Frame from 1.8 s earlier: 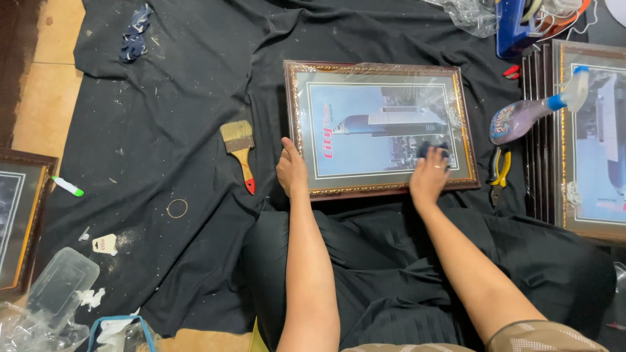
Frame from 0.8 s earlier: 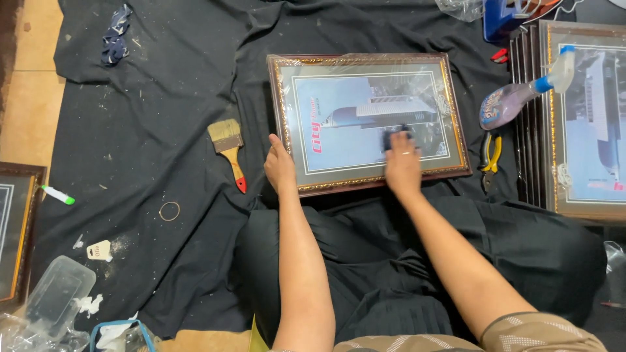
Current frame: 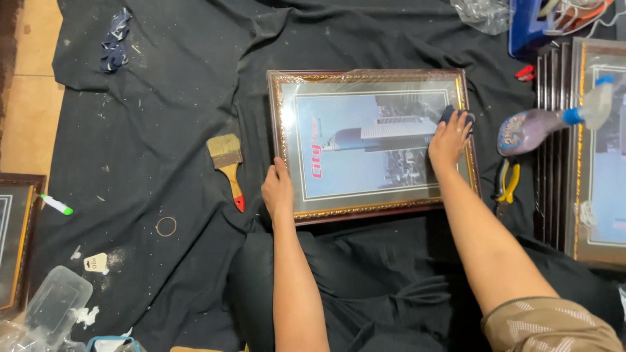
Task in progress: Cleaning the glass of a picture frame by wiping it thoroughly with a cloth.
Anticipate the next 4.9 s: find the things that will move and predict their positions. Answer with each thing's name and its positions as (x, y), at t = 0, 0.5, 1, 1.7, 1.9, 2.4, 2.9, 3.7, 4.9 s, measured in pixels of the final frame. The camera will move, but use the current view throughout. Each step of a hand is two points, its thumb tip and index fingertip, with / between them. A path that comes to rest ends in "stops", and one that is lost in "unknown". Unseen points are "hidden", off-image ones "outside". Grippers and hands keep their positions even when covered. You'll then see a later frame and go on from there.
dark blue wiping cloth: (454, 117) (450, 86) (424, 167) (404, 95) (390, 143) (371, 116) (350, 131) (356, 85) (283, 92)
right hand: (443, 122)/(456, 112) (437, 97)/(445, 78) (416, 183)/(417, 162) (396, 109)/(398, 89) (385, 161)/(382, 141) (366, 133)/(363, 112) (347, 149)/(340, 129) (347, 97)/(351, 79) (280, 111)/(270, 95)

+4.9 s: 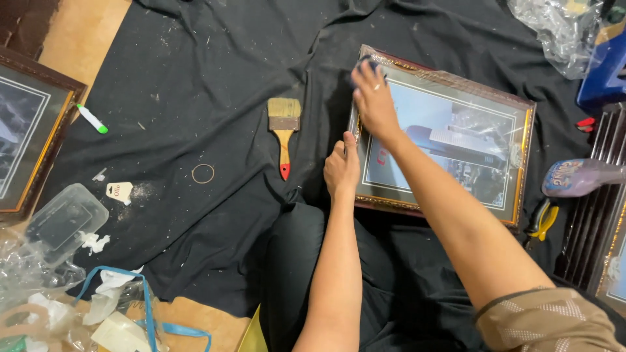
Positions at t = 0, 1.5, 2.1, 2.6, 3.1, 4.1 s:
gold-trimmed framed tower picture: (442, 144) (444, 138) (449, 149) (468, 154) (462, 154) (463, 156)
dark blue wiping cloth: (367, 71) (366, 67) (384, 180) (411, 181) (412, 193) (482, 209)
left hand: (347, 133)/(351, 153) (325, 134)/(344, 136) (314, 140)/(332, 138) (330, 157)/(359, 151) (348, 160)/(359, 153) (333, 160)/(355, 154)
right hand: (356, 90)/(353, 70) (355, 87)/(353, 72) (372, 196)/(374, 176) (396, 193)/(403, 174) (394, 207)/(406, 187) (473, 205)/(484, 202)

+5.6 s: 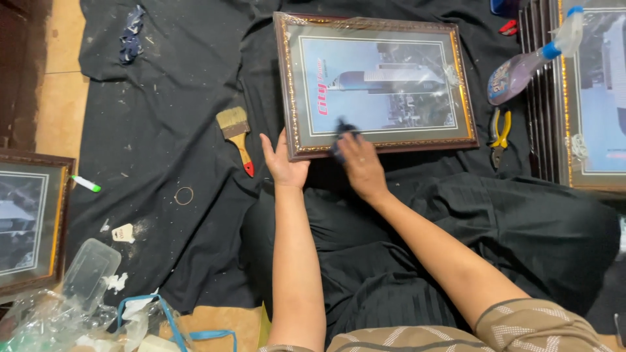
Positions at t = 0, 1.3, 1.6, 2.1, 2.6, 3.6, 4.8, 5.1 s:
gold-trimmed framed tower picture: (378, 85) (378, 87) (373, 89) (367, 88) (366, 89) (350, 87) (369, 89) (375, 92)
dark blue wiping cloth: (343, 136) (300, 130) (290, 100) (288, 118) (290, 134) (278, 28) (290, 103) (295, 140)
left hand: (260, 131)/(290, 120) (263, 142)/(292, 132) (260, 141)/(295, 129) (265, 135)/(293, 121) (265, 149)/(295, 131) (311, 141)/(307, 129) (267, 166)/(290, 143) (266, 167)/(295, 146)
right hand: (347, 157)/(340, 140) (301, 162)/(291, 143) (284, 123)/(276, 105) (288, 141)/(279, 129) (289, 164)/(292, 159) (269, 24)/(282, 28) (288, 141)/(294, 136) (296, 181)/(300, 174)

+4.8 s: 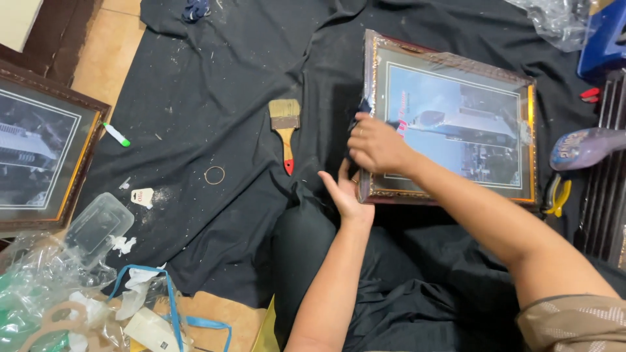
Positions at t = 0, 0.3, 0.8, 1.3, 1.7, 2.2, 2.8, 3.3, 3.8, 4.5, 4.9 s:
gold-trimmed framed tower picture: (452, 125) (458, 130) (462, 133) (470, 136) (469, 137) (469, 135) (457, 138) (450, 134) (456, 133) (444, 137) (439, 143)
dark blue wiping cloth: (363, 115) (359, 155) (404, 169) (479, 157) (424, 156) (516, 154) (523, 158) (374, 148) (561, 156) (555, 182) (572, 187)
left hand: (319, 172)/(348, 154) (318, 173)/(353, 159) (318, 170)/(346, 159) (369, 165)/(365, 144) (355, 153)/(359, 139) (348, 150)/(356, 146) (334, 154)/(345, 151) (327, 154)/(337, 155) (330, 149)/(341, 149) (477, 168)/(459, 160) (451, 174)/(434, 161)
right hand: (349, 153)/(355, 149) (350, 198)/(353, 191) (416, 198)/(410, 177) (452, 183)/(456, 167) (416, 195)/(407, 179) (532, 186)/(526, 169) (503, 199)/(506, 173) (376, 189)/(366, 174) (572, 186)/(569, 170) (549, 210)/(547, 199) (590, 190)/(589, 185)

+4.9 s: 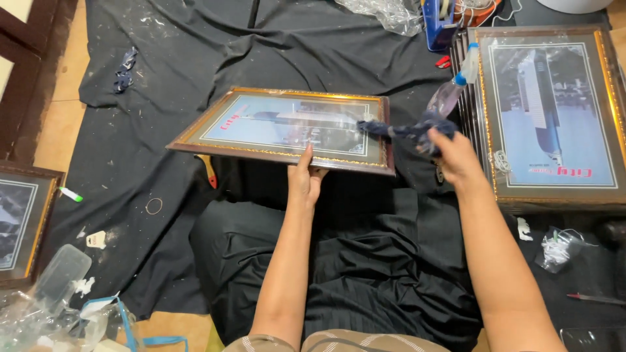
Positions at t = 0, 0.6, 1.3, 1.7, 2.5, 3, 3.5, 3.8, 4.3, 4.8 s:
gold-trimmed framed tower picture: (296, 125) (344, 108) (350, 103) (346, 104) (334, 108) (336, 106) (343, 109) (341, 111) (335, 110) (334, 111)
dark blue wiping cloth: (419, 132) (435, 140) (412, 150) (407, 147) (327, 160) (345, 150) (314, 159) (369, 132) (335, 152) (387, 130)
left hand: (311, 147)/(305, 142) (313, 136)/(316, 130) (293, 127)/(307, 131) (302, 161)/(337, 171) (294, 168)/(323, 167) (294, 163)/(316, 161) (295, 163)/(313, 159) (293, 167)/(309, 158) (287, 166)/(305, 162) (285, 166)/(303, 162)
right hand: (428, 130)/(432, 127) (437, 122)/(426, 133) (407, 139)/(408, 135) (407, 135)/(403, 136) (328, 180)/(328, 160) (365, 168)/(354, 146) (342, 172)/(325, 159) (375, 168)/(372, 142) (358, 166)/(346, 152) (391, 162)/(388, 137)

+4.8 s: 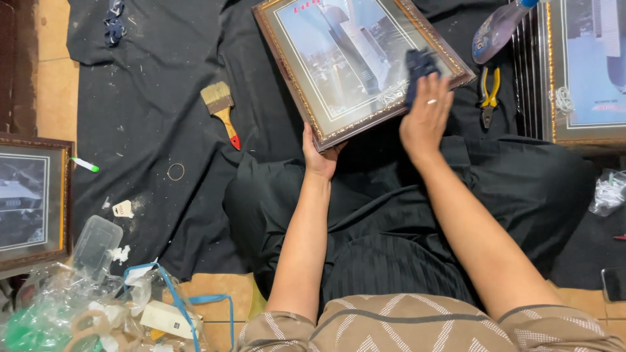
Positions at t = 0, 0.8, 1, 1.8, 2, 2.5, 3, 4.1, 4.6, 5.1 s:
gold-trimmed framed tower picture: (356, 51) (356, 47) (355, 45) (353, 45) (353, 41) (349, 43) (349, 39) (315, 58) (310, 70) (376, 57)
dark blue wiping cloth: (420, 70) (374, 91) (443, 55) (320, 115) (389, 79) (367, 95) (333, 106) (367, 104) (434, 86) (438, 94)
left hand: (303, 121)/(322, 115) (302, 120)/(323, 113) (301, 119)/(320, 112) (303, 120)/(322, 114) (303, 117)/(322, 112) (301, 119)/(321, 114) (301, 117)/(322, 112) (341, 107)/(350, 111) (322, 127)/(322, 126) (327, 118)/(332, 112)
right hand: (423, 109)/(422, 78) (404, 103)/(391, 91) (458, 75)/(454, 57) (344, 129)/(328, 119) (423, 92)/(404, 81) (376, 134)/(363, 102) (367, 124)/(346, 112) (377, 121)/(370, 115) (448, 57)/(438, 76) (440, 63)/(434, 63)

